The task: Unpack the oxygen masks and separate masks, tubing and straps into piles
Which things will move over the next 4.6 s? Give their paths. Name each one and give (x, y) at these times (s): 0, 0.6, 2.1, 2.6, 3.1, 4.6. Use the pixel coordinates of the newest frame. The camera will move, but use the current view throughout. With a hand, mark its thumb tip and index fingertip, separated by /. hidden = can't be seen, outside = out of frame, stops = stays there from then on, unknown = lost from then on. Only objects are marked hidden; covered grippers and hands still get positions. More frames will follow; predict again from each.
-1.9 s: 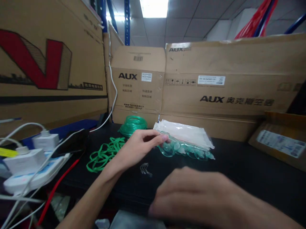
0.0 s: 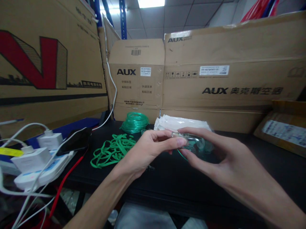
clear green oxygen mask: (190, 144) (193, 146) (201, 152) (179, 142) (182, 148) (192, 154)
left hand: (188, 142)/(186, 149) (187, 138)/(187, 147) (187, 132)/(188, 148) (177, 131)/(174, 141) (181, 139)/(178, 148) (193, 165)/(191, 160)
right hand: (185, 150)/(177, 135) (187, 149)/(179, 135) (194, 153)/(181, 133) (180, 138)/(173, 131) (180, 142)/(177, 146) (199, 165)/(199, 161)

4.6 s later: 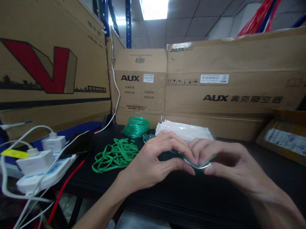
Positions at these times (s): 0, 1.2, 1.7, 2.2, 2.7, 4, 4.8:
clear green oxygen mask: (195, 162) (195, 162) (189, 147) (185, 147) (190, 154) (186, 147) (186, 146)
left hand: (196, 173)/(194, 167) (191, 162)/(190, 168) (188, 152)/(181, 150) (184, 151)/(178, 146) (188, 156)/(184, 151) (184, 144)/(182, 138) (184, 142)/(181, 140)
right hand: (202, 172)/(202, 169) (196, 171)/(198, 172) (190, 151)/(185, 147) (185, 148)/(185, 148) (189, 157)/(190, 157) (186, 143)/(185, 142) (186, 146)/(186, 140)

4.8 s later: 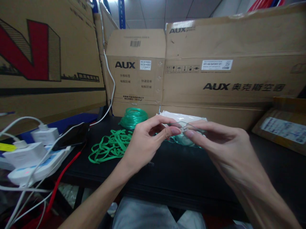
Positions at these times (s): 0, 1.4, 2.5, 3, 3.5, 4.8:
clear green oxygen mask: (185, 134) (188, 138) (191, 142) (192, 145) (190, 145) (184, 140)
left hand: (182, 130)/(180, 128) (184, 134)/(179, 137) (184, 143)/(189, 150) (183, 146)/(188, 145) (186, 147)/(187, 150) (181, 143)/(183, 146)
right hand: (184, 134)/(185, 128) (194, 138)/(189, 137) (196, 141)/(195, 153) (186, 158)/(191, 150) (193, 158)/(194, 157) (183, 145)/(185, 148)

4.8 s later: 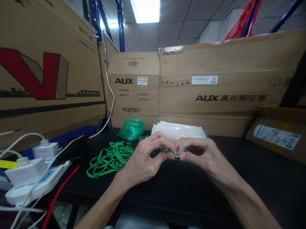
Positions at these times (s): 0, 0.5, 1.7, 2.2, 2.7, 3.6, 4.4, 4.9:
clear green oxygen mask: (176, 152) (176, 152) (175, 149) (168, 149) (175, 150) (174, 151) (174, 152) (164, 163)
green elastic strap: hidden hidden hidden hidden hidden (117, 143) (119, 127) (132, 128)
left hand: (174, 155)/(176, 158) (173, 153)/(175, 158) (168, 137)/(169, 149) (156, 137)/(157, 146) (114, 146)/(119, 147) (119, 128)/(119, 127) (116, 115)/(116, 122) (132, 116)/(134, 125)
right hand: (175, 157)/(178, 159) (175, 158)/(178, 160) (167, 152)/(164, 139) (165, 150)/(164, 141) (166, 148)/(164, 140) (166, 150)/(163, 140) (165, 150)/(163, 141) (163, 152)/(156, 148)

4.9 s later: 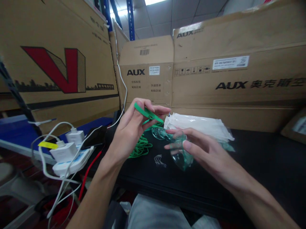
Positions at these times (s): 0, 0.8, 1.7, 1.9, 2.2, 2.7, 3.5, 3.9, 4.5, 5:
clear green oxygen mask: (182, 153) (216, 138) (205, 143) (206, 142) (205, 144) (204, 145) (206, 143) (205, 143) (205, 138) (203, 136)
green elastic strap: (149, 116) (166, 124) (190, 151) (188, 150) (190, 150) (187, 147) (197, 160) (196, 160) (195, 157) (194, 156)
left hand: (149, 103)/(150, 113) (163, 110)/(175, 121) (184, 141)/(187, 146) (185, 135)/(185, 149) (189, 142)/(192, 139) (187, 138)/(191, 136) (192, 144)/(189, 147) (191, 138)/(188, 142) (201, 141)/(195, 139) (198, 137)/(192, 138)
right hand: (181, 141)/(172, 138) (221, 121)/(199, 124) (201, 135)/(196, 139) (203, 132)/(197, 137) (202, 134)/(196, 139) (199, 134)/(194, 140) (201, 134)/(195, 136) (200, 135)/(196, 138) (196, 131)/(197, 129) (195, 128)/(206, 125)

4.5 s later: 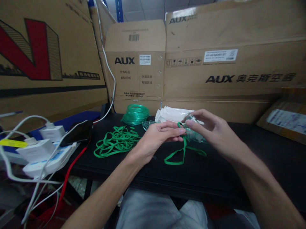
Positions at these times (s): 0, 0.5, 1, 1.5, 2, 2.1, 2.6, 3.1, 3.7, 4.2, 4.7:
clear green oxygen mask: (193, 130) (192, 128) (192, 127) (189, 128) (186, 129) (187, 129) (180, 129) (168, 124) (187, 127) stops
green elastic strap: (184, 148) (183, 148) (183, 148) (177, 148) (175, 147) (175, 147) (176, 144) (174, 133) (178, 136) (176, 135) (174, 132)
left hand: (189, 133)/(184, 131) (187, 128)/(182, 130) (191, 132)/(183, 133) (185, 124)/(178, 125) (177, 128)/(178, 125) (177, 129)/(179, 125) (174, 123)/(175, 117) (163, 116)/(164, 110) (180, 126)/(181, 122) (184, 154)/(197, 151) (186, 154)/(190, 155)
right hand: (185, 122)/(187, 121) (184, 120)/(195, 116) (184, 119)/(194, 117) (186, 121)/(188, 121) (180, 127)/(180, 128) (179, 128)/(180, 128) (181, 130)/(182, 133) (182, 141)/(186, 149) (182, 122)/(183, 120) (182, 120)/(187, 121) (181, 121)/(186, 121)

